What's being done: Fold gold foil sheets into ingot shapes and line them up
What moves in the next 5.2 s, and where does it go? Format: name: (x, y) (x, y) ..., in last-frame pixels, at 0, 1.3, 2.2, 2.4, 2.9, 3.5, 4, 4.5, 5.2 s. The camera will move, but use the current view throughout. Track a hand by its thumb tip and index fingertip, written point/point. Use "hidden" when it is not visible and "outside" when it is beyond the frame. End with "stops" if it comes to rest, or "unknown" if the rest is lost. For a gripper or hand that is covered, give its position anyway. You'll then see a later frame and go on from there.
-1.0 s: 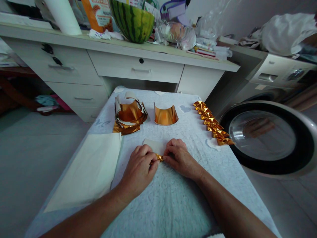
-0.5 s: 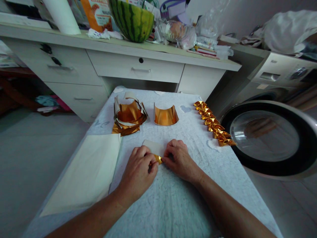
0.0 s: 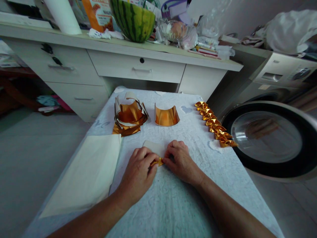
left hand: (155, 163)/(159, 163) (156, 163)/(163, 159) (157, 164)/(163, 160) (156, 164)/(162, 160) (155, 165)/(163, 160) (150, 157)/(148, 141) (147, 154)/(143, 133) (150, 154)/(145, 136) (152, 163)/(160, 166)
right hand: (164, 159)/(166, 161) (164, 158)/(165, 158) (169, 158)/(168, 137) (172, 157)/(171, 135) (166, 158)/(168, 158) (161, 163)/(166, 146) (163, 164)/(166, 149) (168, 153)/(175, 132) (171, 150)/(175, 139)

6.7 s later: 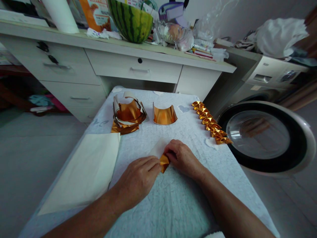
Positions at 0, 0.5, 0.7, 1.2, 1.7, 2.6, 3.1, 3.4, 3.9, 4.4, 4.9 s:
left hand: (158, 169)/(161, 173) (156, 166)/(159, 170) (155, 168)/(158, 170) (155, 166)/(156, 170) (155, 168)/(155, 170) (153, 165)/(154, 168) (153, 164)/(154, 169) (153, 164)/(154, 168) (154, 165)/(163, 161) stops
right hand: (169, 154)/(165, 157) (166, 168)/(163, 166) (166, 166)/(164, 168) (166, 166)/(163, 166) (164, 163)/(164, 166) (166, 162)/(167, 164) (166, 161)/(167, 165) (166, 162)/(167, 165) (165, 161)/(164, 159) (161, 162)/(162, 152) (166, 161)/(158, 144)

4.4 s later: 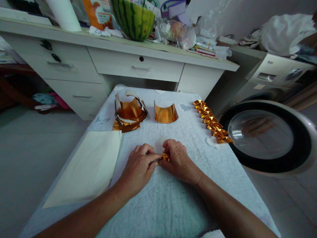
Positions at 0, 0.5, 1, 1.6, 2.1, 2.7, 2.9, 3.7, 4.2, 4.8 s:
gold foil sheet with white backing: (160, 151) (161, 152) (163, 151) (163, 150) (163, 150) (160, 145) (159, 147) (157, 145) (156, 145) (154, 146)
left hand: (155, 161)/(163, 158) (154, 162)/(163, 160) (156, 162)/(164, 159) (158, 161)/(164, 160) (156, 160)/(160, 154) (153, 147)/(143, 131) (152, 146)/(144, 132) (150, 146)/(148, 144) (155, 153)/(151, 138) (147, 148)/(151, 136)
right hand: (162, 160)/(163, 150) (167, 159)/(159, 142) (170, 160)/(163, 137) (170, 146)/(170, 142) (168, 147)/(168, 139) (169, 145)/(173, 144) (166, 149)/(169, 145) (162, 149)/(166, 146) (163, 150)/(165, 142) (168, 155)/(162, 155)

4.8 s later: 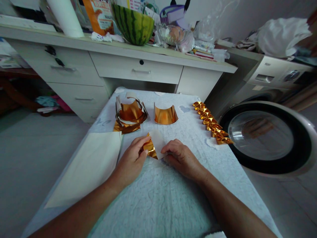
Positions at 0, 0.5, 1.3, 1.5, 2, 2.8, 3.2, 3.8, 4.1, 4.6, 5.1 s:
gold foil sheet with white backing: (154, 147) (155, 152) (156, 154) (156, 153) (156, 153) (156, 152) (156, 152) (156, 154) (158, 154) (158, 153) (157, 156)
left hand: (147, 149)/(151, 137) (148, 150)/(156, 142) (150, 158)/(153, 157) (152, 160)/(153, 164) (153, 161)/(154, 164) (155, 164)/(154, 165) (154, 165)/(153, 165) (153, 166)/(153, 164) (152, 166)/(153, 165) (152, 165)/(154, 166) (147, 158)/(151, 159)
right hand: (168, 156)/(162, 156) (159, 166)/(156, 169) (158, 164)/(158, 165) (158, 162)/(160, 164) (158, 160)/(160, 163) (159, 159)/(160, 160) (161, 160)/(159, 157) (162, 160)/(160, 142) (167, 158)/(165, 139) (166, 150)/(158, 141) (165, 151)/(165, 148)

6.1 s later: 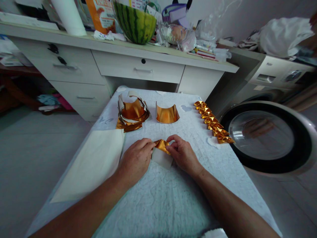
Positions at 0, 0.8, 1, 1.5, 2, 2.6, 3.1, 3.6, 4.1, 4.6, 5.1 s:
left hand: (151, 150)/(157, 146) (157, 160)/(161, 161) (160, 167)/(163, 163) (160, 167)/(165, 160) (163, 166)/(166, 164) (163, 161)/(163, 165) (161, 158)/(161, 162) (160, 157)/(160, 161) (161, 160)/(160, 161) (161, 159)/(161, 161) (160, 160)/(162, 159)
right hand: (167, 147)/(166, 144) (171, 150)/(169, 153) (173, 155)/(168, 157) (172, 169)/(166, 160) (170, 168)/(167, 162) (172, 161)/(170, 161) (170, 158)/(169, 156) (169, 158)/(168, 158) (167, 156)/(168, 159) (168, 156)/(168, 159) (167, 156)/(167, 155)

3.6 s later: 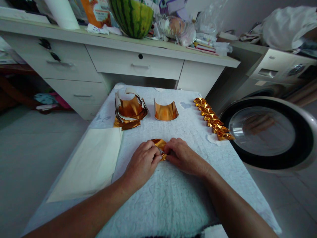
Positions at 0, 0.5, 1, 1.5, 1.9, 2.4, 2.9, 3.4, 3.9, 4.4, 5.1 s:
left hand: (159, 155)/(159, 159) (160, 158)/(159, 159) (159, 157)/(159, 159) (159, 158)/(161, 157) (160, 157)/(164, 156) (159, 157)/(163, 155) (159, 158)/(163, 154) (159, 158)/(164, 155) (158, 160)/(166, 159) (159, 163)/(162, 165) (156, 162)/(161, 164)
right hand: (168, 156)/(166, 156) (166, 154)/(167, 157) (166, 153)/(167, 157) (166, 154)/(166, 153) (166, 155)/(166, 152) (168, 154)/(165, 152) (164, 154)/(165, 151) (168, 156)/(162, 145) (171, 157)/(166, 149) (169, 154)/(162, 144) (170, 160)/(167, 156)

